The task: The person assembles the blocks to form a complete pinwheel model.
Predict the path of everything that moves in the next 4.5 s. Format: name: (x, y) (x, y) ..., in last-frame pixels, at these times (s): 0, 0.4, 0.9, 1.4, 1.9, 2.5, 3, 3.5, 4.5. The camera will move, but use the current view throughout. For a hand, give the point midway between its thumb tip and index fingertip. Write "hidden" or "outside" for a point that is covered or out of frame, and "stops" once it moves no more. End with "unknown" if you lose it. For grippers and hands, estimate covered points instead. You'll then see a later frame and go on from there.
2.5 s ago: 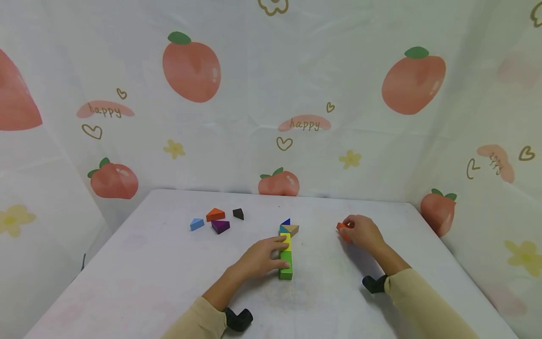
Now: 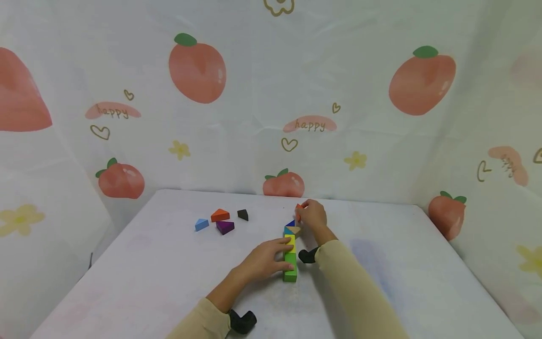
orange triangular block: (298, 212) (298, 213) (297, 215) (291, 216) stops
right hand: (297, 210) (299, 212) (298, 214) (293, 215) (291, 217) (289, 219) (288, 219) (288, 219) (304, 217)

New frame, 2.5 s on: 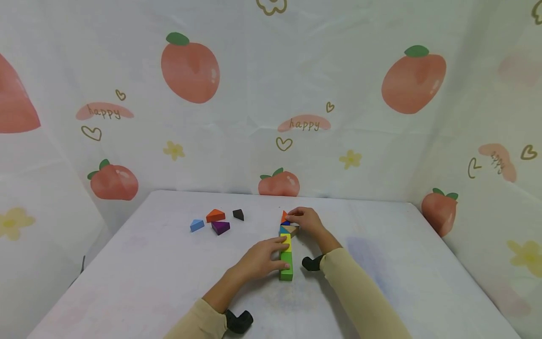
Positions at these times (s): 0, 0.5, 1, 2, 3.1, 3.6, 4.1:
right hand: (285, 218) (284, 218) (283, 218) (299, 216) (285, 250) (283, 256) (283, 258)

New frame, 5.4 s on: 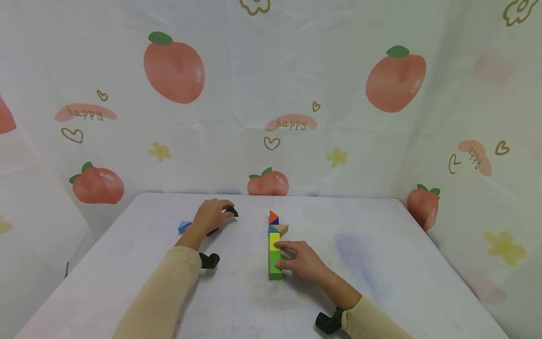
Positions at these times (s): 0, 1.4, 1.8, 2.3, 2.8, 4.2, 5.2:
black triangular block: (233, 211) (262, 219) (263, 221) stops
left hand: (230, 213) (260, 219) (261, 222) (259, 222) (260, 219) (245, 204) (213, 206)

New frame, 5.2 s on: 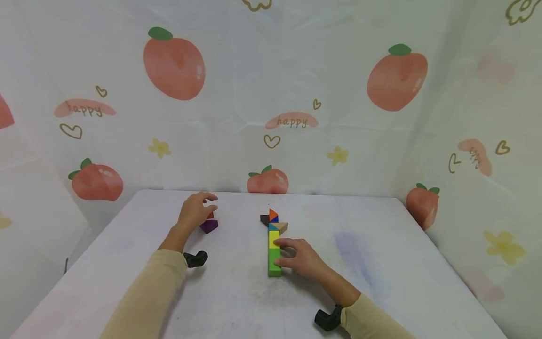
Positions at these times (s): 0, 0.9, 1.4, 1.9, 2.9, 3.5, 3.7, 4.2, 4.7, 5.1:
red-orange triangular block: (209, 215) (206, 212) (205, 212) (208, 205) (234, 201) (245, 209) (248, 212) (253, 221) (257, 222) (259, 222)
left hand: (212, 203) (202, 211) (202, 213) (206, 205) (233, 201) (245, 209) (248, 212) (252, 221) (256, 222) (257, 222)

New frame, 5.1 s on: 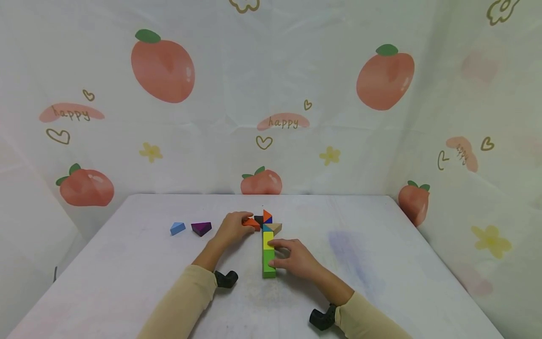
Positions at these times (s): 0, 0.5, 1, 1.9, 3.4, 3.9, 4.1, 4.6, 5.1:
left hand: (251, 223) (250, 223) (251, 222) (253, 222) (250, 220) (237, 213) (229, 212) (204, 212) (186, 217)

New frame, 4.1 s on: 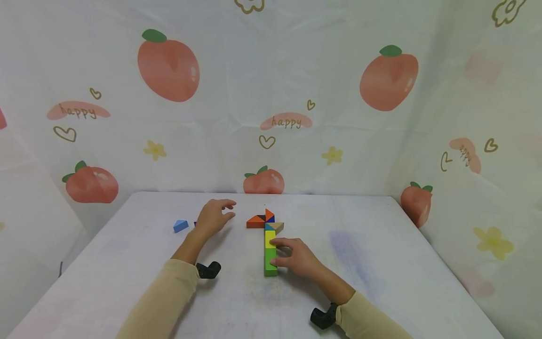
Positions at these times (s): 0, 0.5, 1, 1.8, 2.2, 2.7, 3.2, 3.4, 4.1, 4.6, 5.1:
light blue triangular block: (180, 225) hidden hidden (180, 224) (181, 223) (191, 213) (215, 211) (226, 213) (249, 227) (255, 232) (254, 234)
left hand: (232, 210) (207, 211) (189, 215) (178, 224) (177, 224) (187, 213) (212, 212) (223, 214) (248, 229) (253, 234) (249, 235)

